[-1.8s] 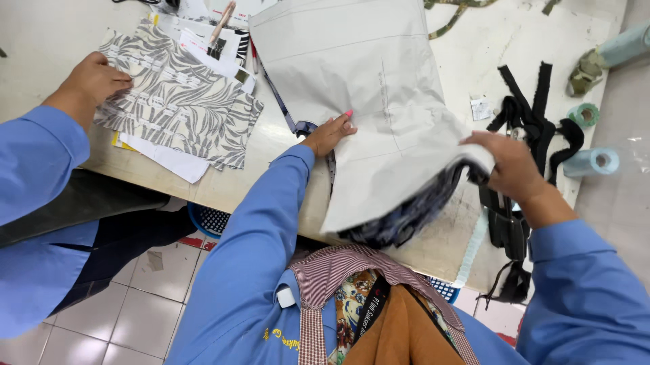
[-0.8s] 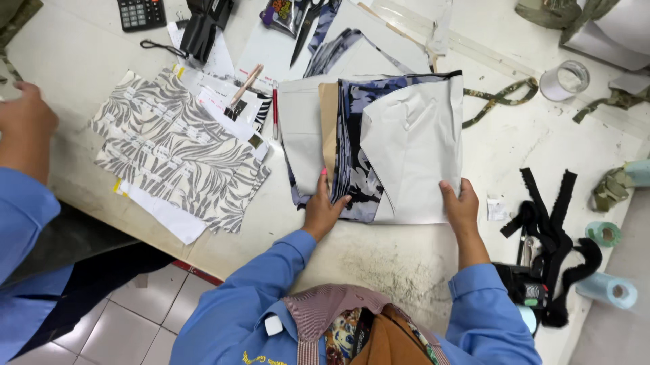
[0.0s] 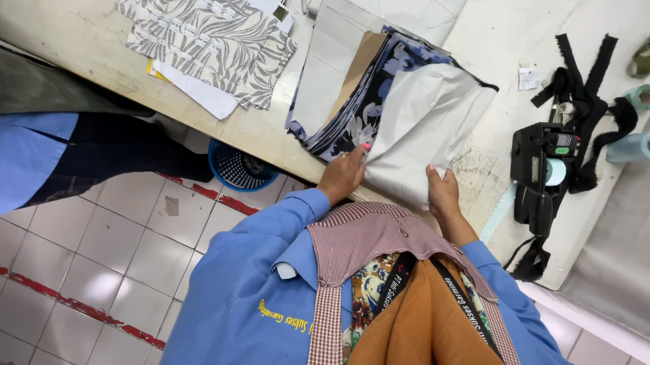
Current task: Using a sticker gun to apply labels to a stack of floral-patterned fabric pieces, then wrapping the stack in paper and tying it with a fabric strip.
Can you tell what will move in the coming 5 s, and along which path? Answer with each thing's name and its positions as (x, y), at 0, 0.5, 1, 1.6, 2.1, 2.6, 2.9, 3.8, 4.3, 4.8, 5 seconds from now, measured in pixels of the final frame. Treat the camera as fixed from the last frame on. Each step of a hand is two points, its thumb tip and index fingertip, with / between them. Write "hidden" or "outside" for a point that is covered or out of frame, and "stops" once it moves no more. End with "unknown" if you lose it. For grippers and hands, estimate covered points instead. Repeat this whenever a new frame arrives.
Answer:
black fabric strip: hidden hidden hidden hidden (612, 140) outside (634, 74) (379, 97) (345, 101) (345, 102) (349, 104)
small white paper tag: (529, 78) (529, 78) (529, 78) (529, 78) (529, 78) (529, 78) (530, 77) (532, 72) (542, 173) (479, 179) (468, 171)
left hand: (363, 170)/(365, 152) (382, 151)/(370, 151) (326, 132)/(289, 129) (394, 130)/(387, 88) (465, 90)/(473, 66) outside outside (477, 93)/(488, 88) (404, 140)/(410, 115) (415, 143)/(419, 138) (408, 149)/(425, 136)
right hand: (429, 166)/(434, 169) (440, 154)/(449, 154) (434, 171)/(442, 171) (608, 143)/(624, 146) (633, 141)/(631, 165) outside (627, 113)/outside (535, 75)/(539, 61) (542, 166)/(552, 168) (498, 180)/(495, 177) (474, 175)/(482, 169)

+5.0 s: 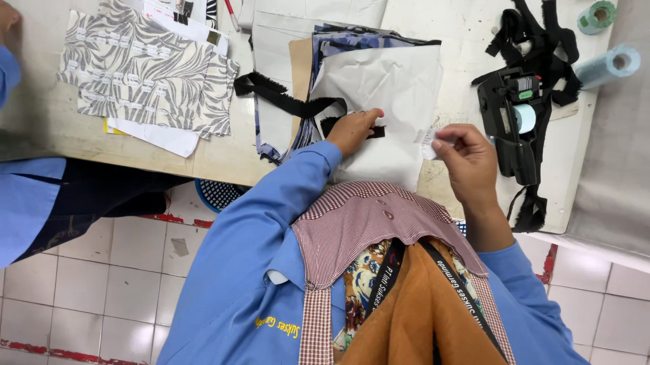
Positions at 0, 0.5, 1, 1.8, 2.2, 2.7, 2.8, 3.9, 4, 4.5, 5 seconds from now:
floral fabric stack with white paper cover: (350, 101) (350, 101) (350, 101) (350, 101) (350, 101) (354, 100) (355, 98) (354, 106) (352, 106) (385, 102) (386, 105)
black fabric strip: (305, 107) (297, 110) (297, 110) (297, 109) (377, 120) (483, 99) stops
small white paper tag: (430, 144) (406, 148) (406, 142) (406, 134) (372, 117) (505, 105) (541, 102) stops
left hand: (371, 136)/(383, 120) (391, 163)/(389, 123) (389, 167)/(379, 117) (386, 146)/(371, 113) (352, 130)/(349, 110) (288, 113)/(242, 108) (298, 116)/(248, 102) (302, 111)/(291, 99) (305, 111)/(297, 98) (393, 116)/(388, 70) (424, 89)/(402, 84)
right hand: (432, 148)/(438, 140) (402, 153)/(412, 148) (391, 157)/(395, 155) (389, 150)/(395, 154) (503, 89)/(515, 100) unknown

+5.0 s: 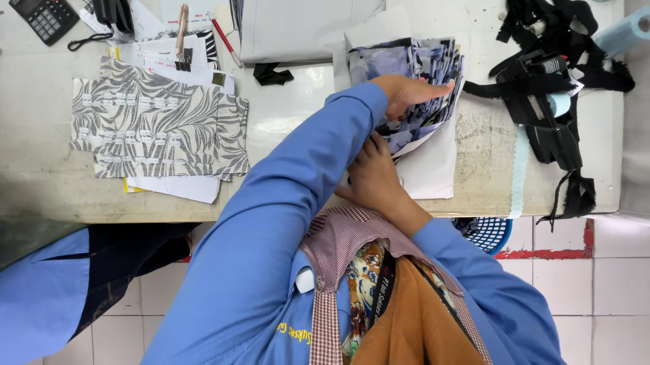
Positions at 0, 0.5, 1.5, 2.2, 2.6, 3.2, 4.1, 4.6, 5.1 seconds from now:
floral fabric stack with white paper cover: (404, 112) (406, 117) (422, 110) (425, 113) (419, 115) (324, 131) (339, 185) (392, 127) (392, 136)
black fabric strip: (518, 88) (518, 88) (518, 88) (518, 88) (518, 88) (444, 108) (295, 48) (303, 97) (297, 105)
small white paper tag: (577, 81) (577, 81) (577, 81) (577, 81) (577, 81) (394, 114) outside hidden hidden
left hand: (456, 92)/(424, 89) (342, 96)/(341, 68) (393, 163)/(396, 163) (420, 164)/(404, 141) (408, 131)/(361, 112) (295, 145)/(271, 107) (312, 197)/(310, 162) (369, 143)/(361, 96) (391, 182)/(396, 144)
right hand: (334, 187)/(349, 163) (382, 200)/(387, 186) (438, 163)/(433, 169) (429, 171)/(424, 179) (444, 147)/(463, 140) (418, 113)/(429, 111) (333, 90)/(321, 64) (419, 192)/(414, 175) (399, 154)/(388, 134)

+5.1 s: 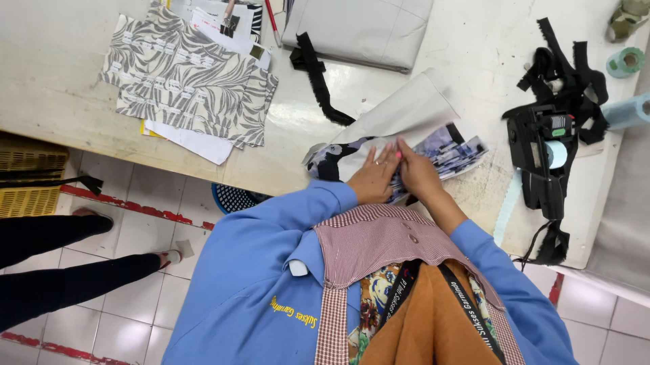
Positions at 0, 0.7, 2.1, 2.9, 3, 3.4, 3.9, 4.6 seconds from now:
floral fabric stack with white paper cover: (401, 147) (412, 151) (409, 146) (381, 134) (380, 133) (376, 142) (384, 136) (404, 141)
black fabric strip: (323, 96) (420, 83) (396, 147) (377, 134) (377, 134) (371, 157) (399, 152) (395, 154)
left hand: (390, 188)/(404, 155) (415, 119)/(415, 120) (419, 148)/(418, 148) (339, 108)/(357, 93) (340, 120)/(348, 106) (339, 158)/(346, 147) (407, 162)/(402, 157) (395, 148)/(408, 144)
right hand: (404, 165)/(399, 144) (395, 187)/(390, 170) (407, 178)/(413, 177) (424, 157)/(432, 172) (424, 148)/(428, 161) (407, 172)/(412, 184) (416, 192)/(415, 197) (401, 160)/(403, 156)

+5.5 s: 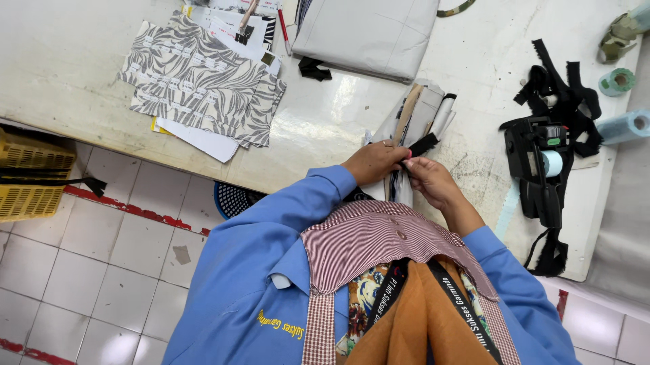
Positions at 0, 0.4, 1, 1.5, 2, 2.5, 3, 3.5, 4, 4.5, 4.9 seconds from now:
floral fabric stack with white paper cover: (406, 142) (403, 147) (515, 53) (516, 71) stops
black fabric strip: (418, 148) (401, 157) (522, 46) (526, 37) stops
large paper-covered floral fabric stack: (366, 35) (366, 35) (366, 35) (374, 6) outside (380, 103) (378, 113) (380, 103) (379, 99) (379, 106) (390, 100)
left hand: (403, 170)/(409, 158) (377, 156)/(365, 144) (350, 55)/(332, 63) outside/(311, 11) (447, 17)/outside (377, 199)/(392, 183) (370, 215)/(377, 196) (331, 103)/(306, 77) (386, 160)/(383, 130) (310, 172)/(292, 155) (346, 180)/(342, 146)
right hand: (409, 171)/(409, 167) (406, 166)/(415, 166) (531, 58)/(555, 50) (448, 87)/(449, 73) (493, 66)/(460, 66) (437, 157)/(440, 141) (424, 189)/(450, 164) (430, 187)/(442, 175) (394, 202)/(411, 191) (361, 161)/(362, 140) (524, 188)/(568, 183)

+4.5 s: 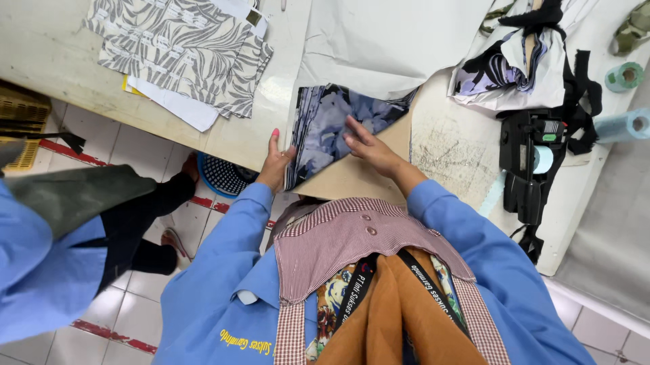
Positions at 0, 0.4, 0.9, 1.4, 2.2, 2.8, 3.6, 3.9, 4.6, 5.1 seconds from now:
large paper-covered floral fabric stack: (371, 86) (384, 83) stops
black sticker gun: (530, 160) (531, 154) (485, 236) (475, 224) (475, 225) (473, 231) (473, 227) (474, 225) (479, 226) (494, 231)
left hand: (294, 152)/(276, 131) (331, 162)/(328, 127) (463, 264)/(536, 190) (461, 254)/(510, 186) (458, 252)/(505, 191) (455, 258)/(503, 200) (459, 251)/(502, 196) (458, 250)/(503, 193) (464, 252)/(506, 194) (478, 262)/(522, 206)
right hand: (347, 144)/(351, 121) (512, 183)/(557, 182) (518, 281)/(509, 265) (527, 240)/(501, 252) (514, 246)/(513, 251) (524, 247)/(496, 268) (526, 242)/(495, 265) (514, 246)/(500, 264) (514, 247)/(508, 249) (540, 258)/(527, 261)

